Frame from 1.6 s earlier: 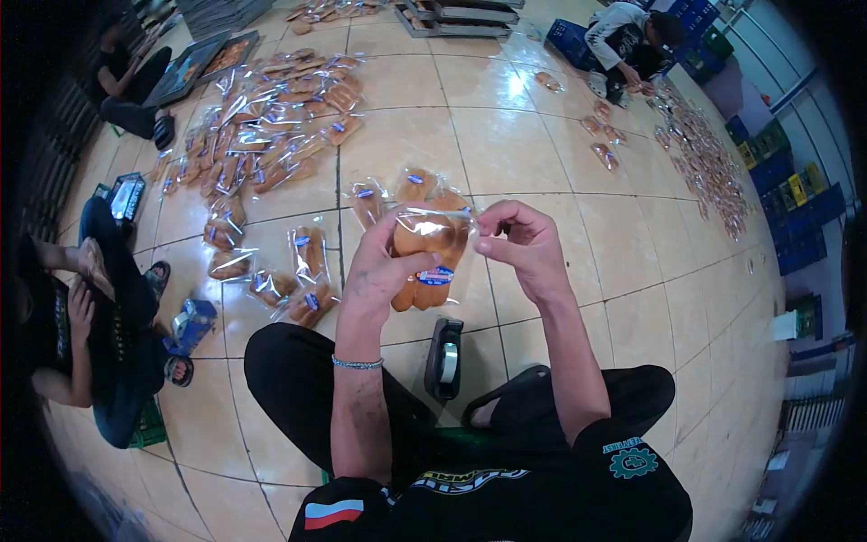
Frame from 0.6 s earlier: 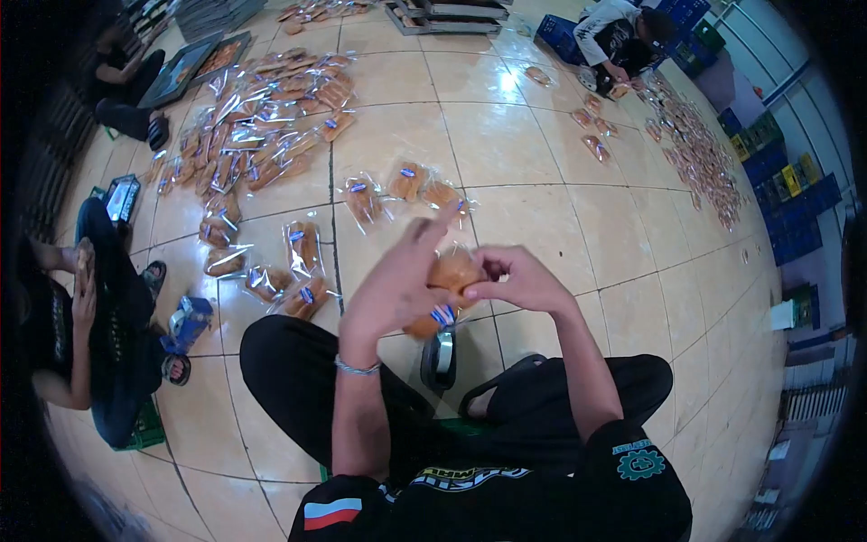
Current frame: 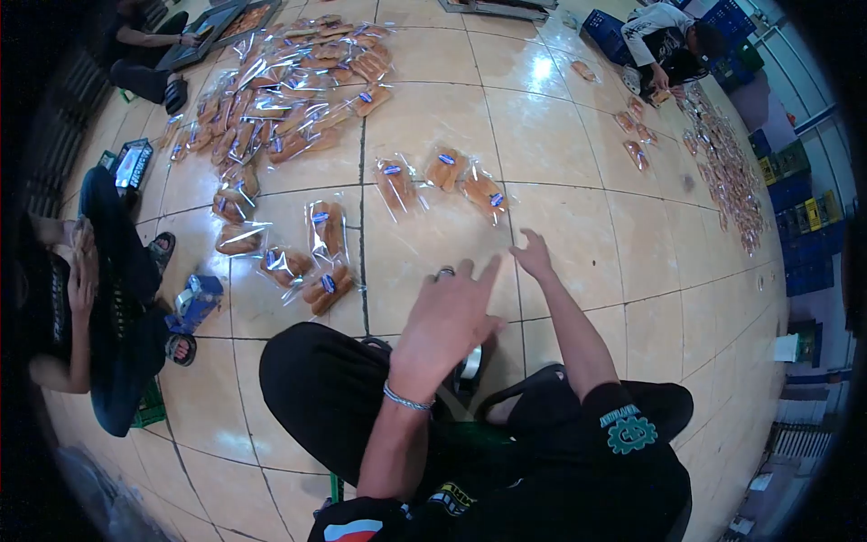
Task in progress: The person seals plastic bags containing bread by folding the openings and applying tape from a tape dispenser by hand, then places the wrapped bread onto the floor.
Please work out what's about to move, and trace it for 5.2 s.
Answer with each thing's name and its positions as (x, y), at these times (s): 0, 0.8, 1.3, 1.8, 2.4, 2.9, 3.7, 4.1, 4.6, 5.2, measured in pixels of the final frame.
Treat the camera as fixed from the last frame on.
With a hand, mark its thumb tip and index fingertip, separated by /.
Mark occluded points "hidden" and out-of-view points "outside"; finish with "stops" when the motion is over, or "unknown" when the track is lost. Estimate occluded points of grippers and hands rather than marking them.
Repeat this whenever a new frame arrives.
bread in clear plastic bag: (484, 192) (507, 210) (523, 277) (536, 263) (525, 227) (538, 252) (536, 264) (527, 246) (537, 257) (540, 272)
left hand: (500, 318)/(492, 253) (544, 228)/(507, 185) (561, 236)/(545, 190) (597, 280)/(582, 218) (596, 222)/(547, 161) (608, 247)/(608, 220) (608, 253)/(611, 233) (588, 218)/(585, 195) (604, 241)/(604, 226) (602, 250)/(603, 238)
right hand: (510, 243)/(521, 225) (530, 283)/(554, 225) (603, 261)/(603, 254) (639, 251)/(656, 215) (609, 252)/(649, 196) (629, 239)/(628, 211) (650, 241)/(651, 226) (606, 255)/(625, 202) (622, 248)/(614, 234) (640, 246)/(649, 212)

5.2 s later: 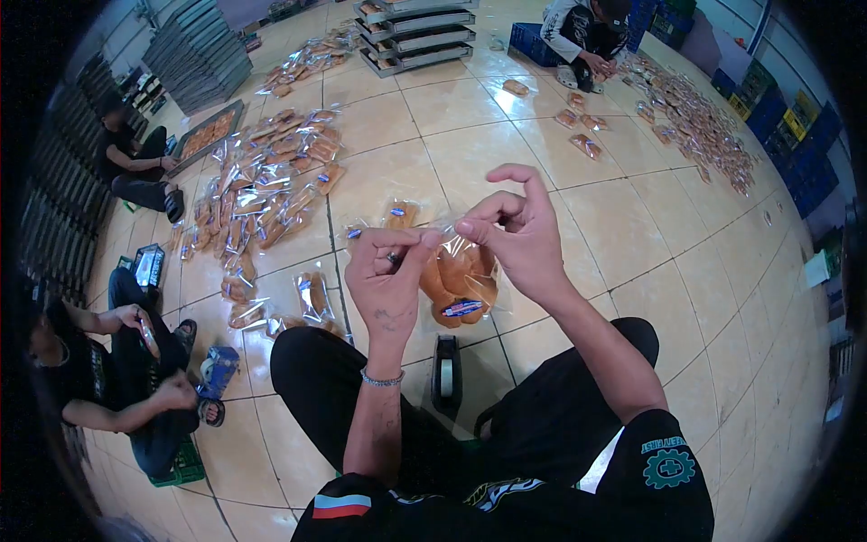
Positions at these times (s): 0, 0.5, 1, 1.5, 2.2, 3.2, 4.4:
bread in clear plastic bag: (459, 280) (452, 269) (463, 272) (461, 274) (441, 287) (381, 247) (406, 291)
left hand: (426, 237)/(421, 228) (436, 240)/(430, 228) (446, 254)/(437, 241) (446, 264)/(440, 261) (417, 250)/(418, 243) (394, 243)/(368, 217) (413, 299)/(412, 252)
right hand: (462, 221)/(469, 190) (462, 231)/(463, 226) (465, 250)/(461, 233) (469, 259)/(482, 254) (446, 276)/(446, 251) (442, 355)/(447, 354) (430, 249)/(426, 237)

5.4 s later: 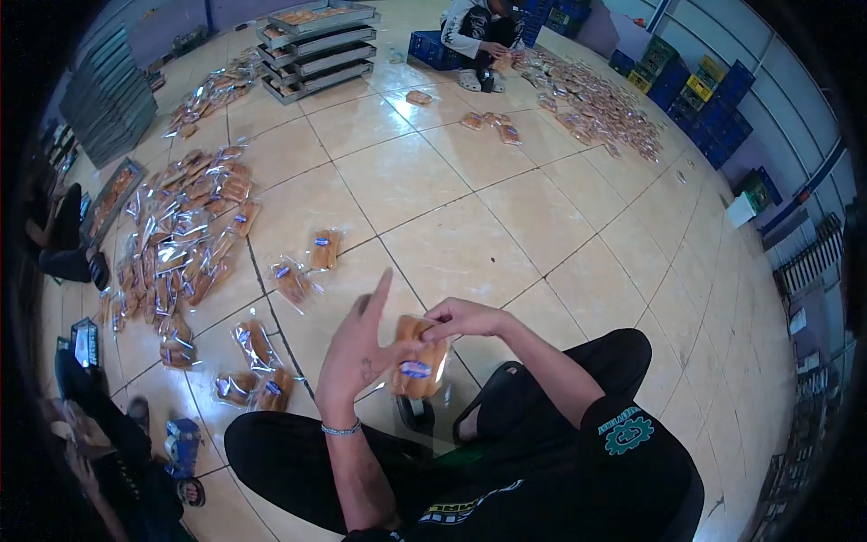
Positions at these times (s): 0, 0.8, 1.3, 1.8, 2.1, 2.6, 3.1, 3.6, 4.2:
bread in clear plastic bag: (291, 280) (283, 284) (335, 318) (370, 272) (425, 306) (423, 293) (422, 281) (424, 271) (439, 280)
bread in clear plastic bag: (324, 249) (324, 249) (383, 305) (418, 332) stops
left hand: (411, 340)/(387, 267) (166, 390)/(160, 377) (187, 348)/(187, 339) (390, 285)/(355, 242) (445, 318)/(422, 263) (375, 282)/(343, 244) (423, 274)/(398, 245) (401, 243)/(350, 217) (408, 250)/(389, 221)
right hand: (429, 329)/(425, 330) (311, 308)/(285, 283) (347, 325)/(335, 312) (416, 244)/(394, 226) (453, 285)/(438, 228) (448, 268)/(446, 267) (439, 236)/(451, 163) (417, 248)/(429, 193) (427, 233)/(414, 216)

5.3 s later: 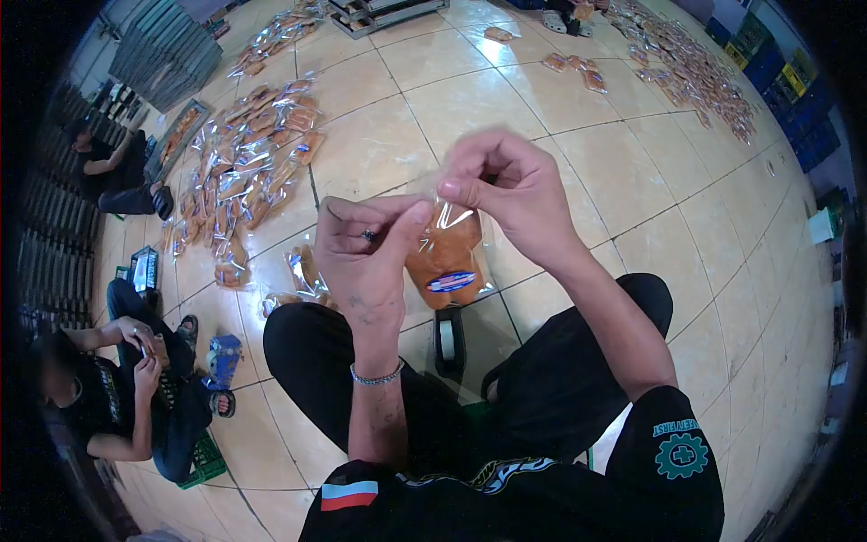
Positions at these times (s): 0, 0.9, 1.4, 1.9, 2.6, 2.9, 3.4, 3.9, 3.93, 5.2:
bread in clear plastic bag: (446, 256) (457, 253) (446, 233) (461, 258) (412, 243) (361, 225) (357, 242) (372, 254) (378, 255) (492, 291)
left hand: (414, 206)/(397, 202) (434, 210)/(423, 198) (441, 222)/(428, 217) (424, 221)/(426, 228) (421, 242)/(398, 205) (378, 229)/(352, 204) (361, 227)/(338, 203) (380, 241)/(366, 210) (387, 243)/(374, 211) (435, 281)/(409, 201)
right hand: (442, 185)/(442, 168) (454, 209)/(455, 198) (468, 208)/(468, 203) (446, 211)/(464, 218) (454, 203)/(449, 192) (449, 308)/(456, 310) (438, 287)/(438, 287) (421, 223)/(418, 205) (417, 229)/(414, 208) (511, 242)/(504, 240)

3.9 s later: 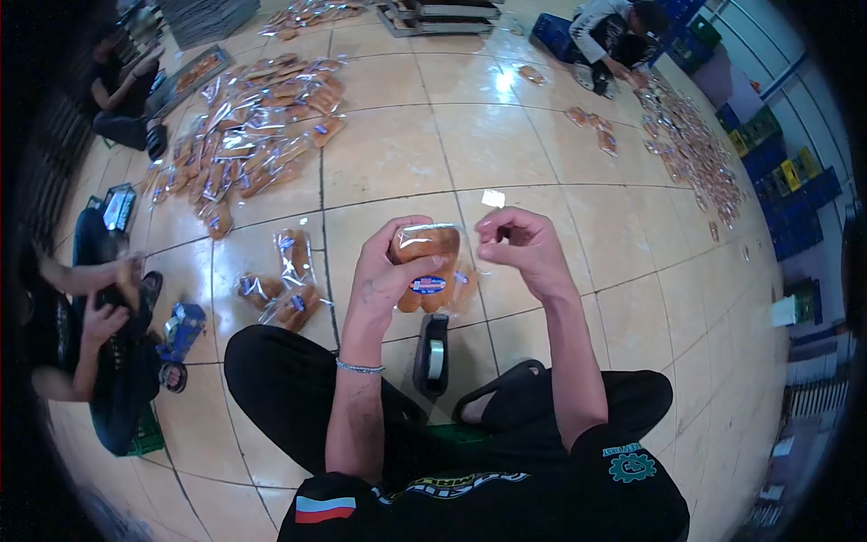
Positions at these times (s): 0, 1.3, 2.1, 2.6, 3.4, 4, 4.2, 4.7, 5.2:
bread in clear plastic bag: (425, 266) (504, 321) hidden hidden hidden hidden hidden hidden hidden
bread in clear plastic bag: (462, 287) (462, 287) (471, 285) (547, 314) (602, 281) (602, 307) (584, 278) (584, 306) (622, 325)
left hand: (441, 256)/(430, 220) (486, 304)/(487, 223) (449, 257)/(458, 213) (497, 287)/(507, 225) (501, 240)/(473, 194) (547, 272)/(539, 252) (515, 257)/(515, 242) (531, 248)/(514, 206) (552, 268)/(532, 200)
right hand: (478, 250)/(479, 229) (533, 279)/(524, 275) (441, 283)/(448, 279) (520, 280)/(510, 242) (534, 274)/(536, 268) (582, 239)/(619, 197) (527, 270)/(575, 207) (564, 243)/(551, 233) (601, 253)/(608, 230)

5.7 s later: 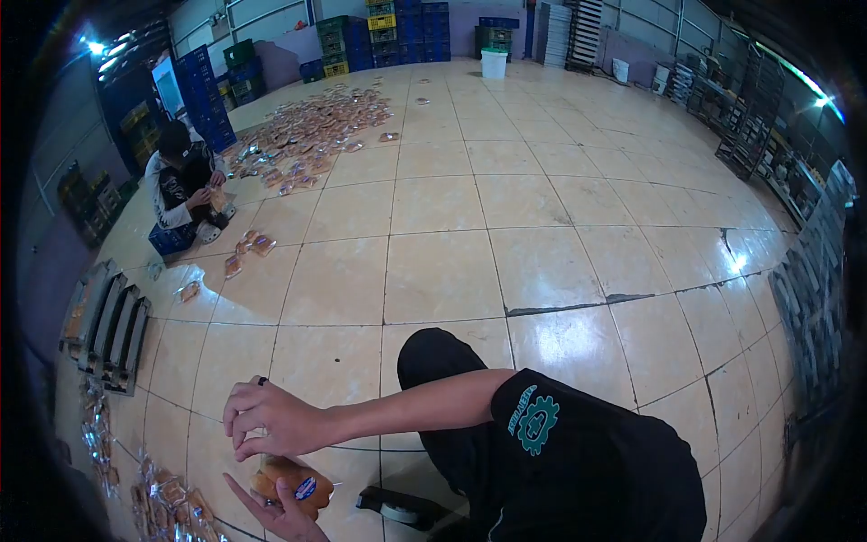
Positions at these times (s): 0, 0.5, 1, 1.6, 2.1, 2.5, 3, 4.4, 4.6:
bread in clear plastic bag: (293, 486) (297, 486) (275, 489) (295, 501) (297, 502) (308, 499) (297, 503) (301, 519) (292, 522)
left hand: (275, 476)/(226, 468) (284, 474)/(238, 462) (246, 491)/(227, 485) (244, 504)/(247, 499) (245, 509)/(248, 496) (263, 503)/(254, 497) (264, 497)/(264, 496) (269, 521)/(263, 515) (295, 524)/(268, 514)
right hand: (246, 458)/(252, 445) (272, 469)/(273, 455) (251, 479)/(222, 426) (256, 494)/(253, 485) (249, 489)/(245, 482) (258, 482)/(257, 480) (260, 491)/(260, 485) (294, 519)/(271, 508) (286, 519)/(260, 504)

